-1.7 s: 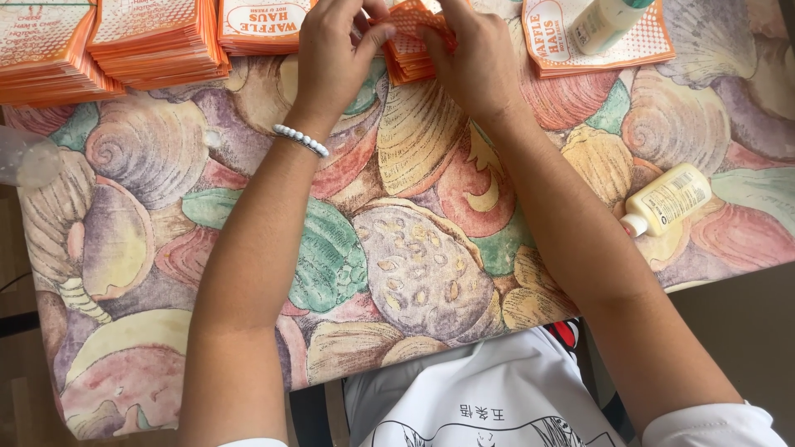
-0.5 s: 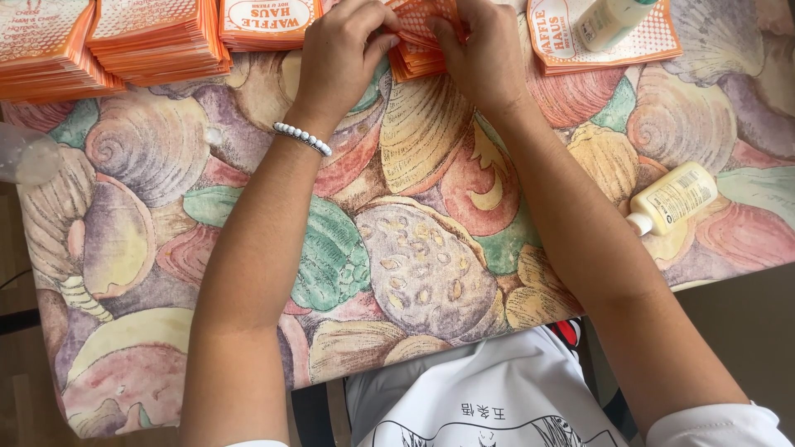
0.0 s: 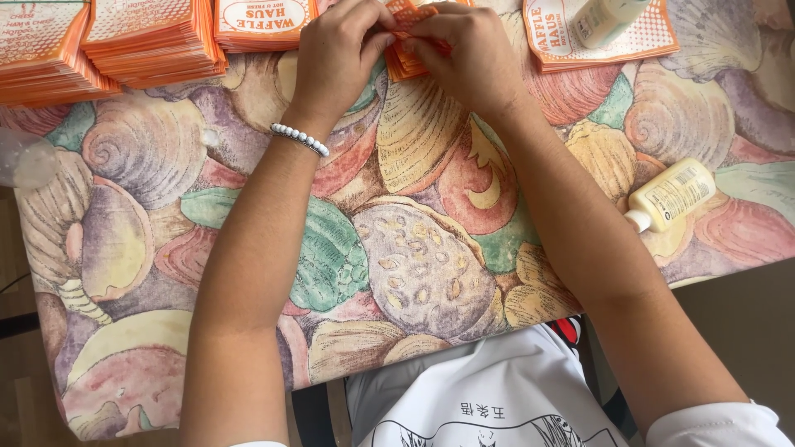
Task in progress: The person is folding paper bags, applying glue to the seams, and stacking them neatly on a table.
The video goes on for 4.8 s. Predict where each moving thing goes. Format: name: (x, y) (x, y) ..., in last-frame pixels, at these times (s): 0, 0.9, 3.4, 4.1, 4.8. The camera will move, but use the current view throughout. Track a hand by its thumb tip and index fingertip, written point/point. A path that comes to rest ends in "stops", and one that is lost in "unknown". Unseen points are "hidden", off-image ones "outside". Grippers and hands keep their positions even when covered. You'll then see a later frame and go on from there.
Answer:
small stack of orange and white paper bags: (412, 22) (414, 19) outside (488, 58) (490, 97)
small white jar: hidden hidden outside outside (441, 15)
left hand: (391, 34)/(387, 33) (391, 34)/(387, 30) outside (460, 74)/(438, 29) (484, 130)/(481, 86)
right hand: (410, 39)/(408, 38) (407, 40)/(416, 38) outside (488, 89)/(505, 53) (511, 121)/(533, 58)

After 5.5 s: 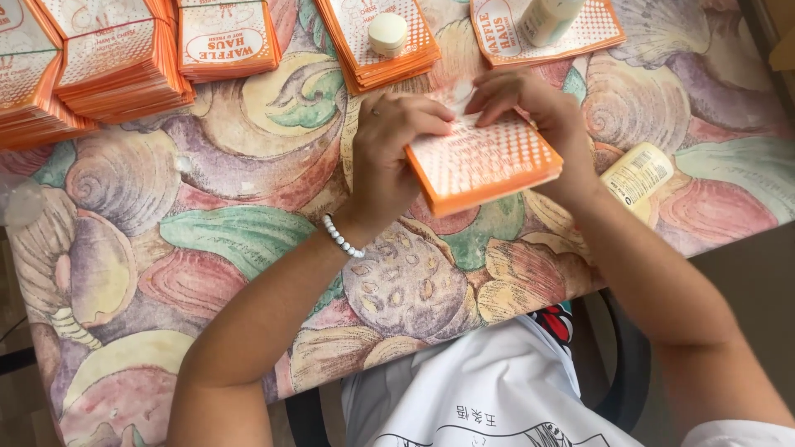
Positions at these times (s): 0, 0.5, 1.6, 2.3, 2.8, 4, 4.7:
small stack of orange and white paper bags: (478, 151) (495, 140) (472, 137) (479, 117) (444, 100) stops
single Waffle Haus paper bag: hidden hidden (489, 114) (501, 165) (478, 171) stops
glue bottle with red tip: (636, 176) (636, 176) (636, 176) (636, 176) (636, 176) (575, 251) (537, 260)
left hand: (456, 141)/(446, 129) (500, 263)/(485, 148) (496, 210)/(494, 170) (467, 152)/(463, 153) (409, 221)/(430, 194) (450, 251)/(506, 226) (450, 259)/(502, 225)
right hand: (473, 141)/(482, 123) (503, 141)/(505, 143) (543, 143)/(541, 140) (525, 163)/(546, 134) (555, 153)/(559, 119) (547, 251)/(575, 224) (510, 256)/(527, 243)

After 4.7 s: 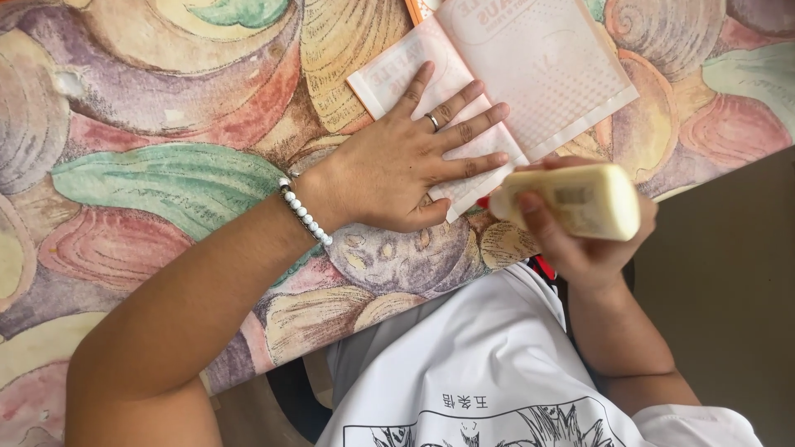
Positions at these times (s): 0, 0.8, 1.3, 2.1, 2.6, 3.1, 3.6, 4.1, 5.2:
single Waffle Haus paper bag: (491, 89) (489, 94) (490, 95) (487, 92) (483, 92) (451, 78) (413, 131) (454, 94) (450, 104)
glue bottle with red tip: (569, 201) (561, 200) (559, 201) (592, 182) (625, 165) (692, 175) (720, 180) (732, 190) (554, 218)
left hand: (449, 204)/(514, 159) (456, 204)/(511, 156) (461, 204)/(511, 156) (448, 205)/(509, 156) (448, 205)/(508, 156) (487, 220)/(503, 138) (397, 204)/(457, 177) (502, 179)/(507, 160) (436, 215)/(470, 196)
right hand: (528, 197)/(547, 180) (525, 190)/(545, 180) (525, 200)/(620, 200) (568, 163)/(590, 162) (605, 148)/(669, 158) (668, 159)/(704, 151) (690, 161)/(713, 148) (692, 173)/(722, 153) (519, 210)/(549, 181)

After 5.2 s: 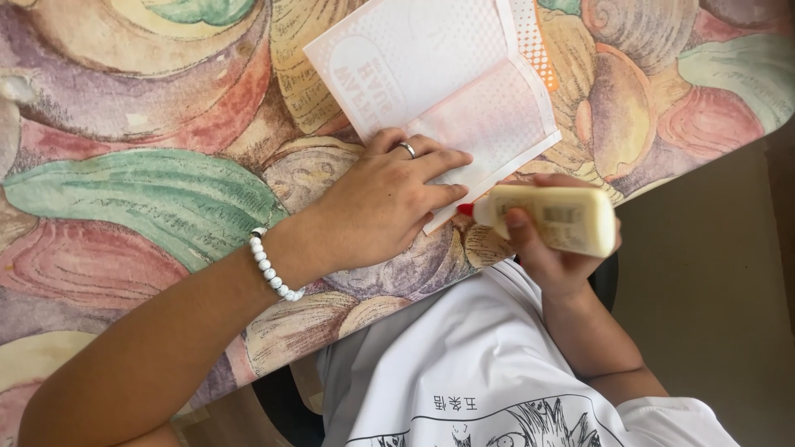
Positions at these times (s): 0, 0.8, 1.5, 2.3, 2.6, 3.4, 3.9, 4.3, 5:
single Waffle Haus paper bag: (437, 102) (432, 101) (439, 99) (432, 101) (431, 102) (429, 99) (437, 93) (477, 126) (464, 127)
glue bottle with red tip: (547, 217) (518, 234) (603, 181) (638, 164) (634, 166) (663, 153) (670, 72) (713, 67) (713, 67)
left hand: (426, 216)/(461, 196) (434, 216)/(478, 153) (431, 208)/(480, 162) (431, 208)/(456, 196) (429, 215)/(453, 197) (429, 217)/(455, 195) (422, 200)/(456, 195) (461, 215)/(460, 209) (441, 211)/(455, 217)
right hand: (511, 209)/(540, 179) (488, 233)/(526, 199) (582, 160)/(636, 153) (614, 142)/(676, 137) (611, 145)/(659, 141) (640, 129)/(684, 122) (643, 61)/(693, 35) (517, 134)/(586, 33) (567, 144)/(616, 44)

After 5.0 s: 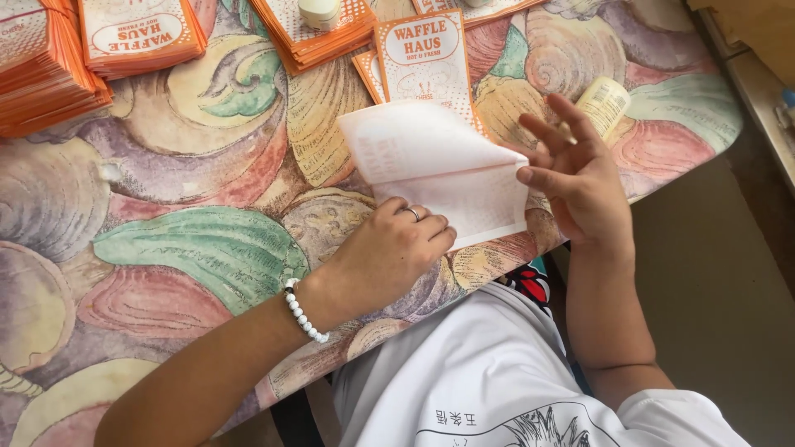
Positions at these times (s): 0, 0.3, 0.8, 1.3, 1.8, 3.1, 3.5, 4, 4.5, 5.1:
single Waffle Haus paper bag: (437, 174) (430, 169) (458, 230) (433, 282) (470, 171) (423, 182) (400, 167) (438, 155) (444, 165) (466, 229)
left hand: (425, 243)/(438, 247) (424, 244)/(445, 237) (293, 113)/(335, 141) (427, 230)/(444, 225) (408, 180)/(402, 163) (386, 196)/(389, 185) (315, 144)/(293, 83) (351, 133)/(343, 128) (347, 136)/(344, 129) (360, 218)/(354, 184)
right hand: (524, 179)/(549, 100) (486, 187)/(511, 100) (533, 231)/(576, 125) (451, 241)/(436, 139) (553, 190)/(528, 43) (441, 177)/(451, 167) (429, 205)/(437, 101) (503, 154)/(558, 65) (526, 146)/(580, 66) (501, 176)/(506, 149)

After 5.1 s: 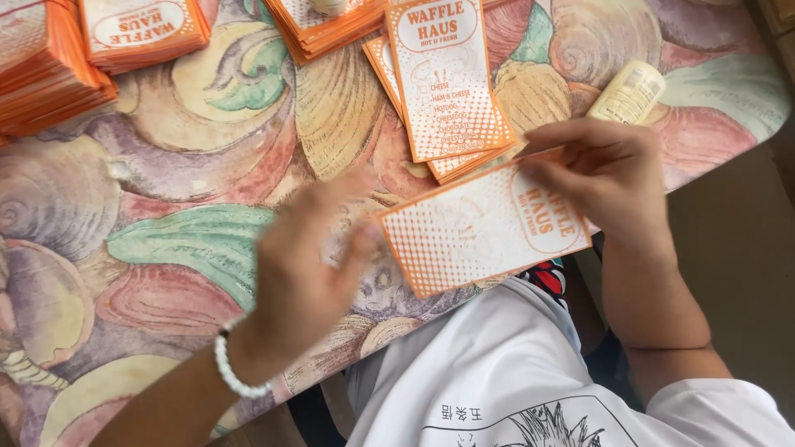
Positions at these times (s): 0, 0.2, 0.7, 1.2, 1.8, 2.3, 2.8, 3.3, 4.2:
small stack of orange and white paper bags: (443, 81) (443, 81) (443, 81) (443, 81) (443, 81) (443, 81) (443, 81) (443, 81) (474, 52)
single Waffle Haus paper bag: (484, 226) (472, 247) (468, 250) (461, 251) (493, 246) (706, 62) (678, 44) (678, 44) (682, 16)
left hand: (373, 221)/(367, 184) (444, 308)/(437, 238) (431, 329)/(425, 249) (431, 328)/(430, 254) (474, 356)/(468, 287) (462, 333)/(467, 292) (434, 314)/(477, 265) (439, 304)/(481, 264) (469, 178)/(460, 110)
right hand: (522, 169)/(529, 140) (501, 193)/(494, 175) (497, 210)/(482, 193) (493, 214)/(489, 206) (519, 277)/(546, 218) (737, 42)/(749, 45) (746, 146)/(780, 160) (713, 133)/(720, 123) (675, 93)/(668, 76)

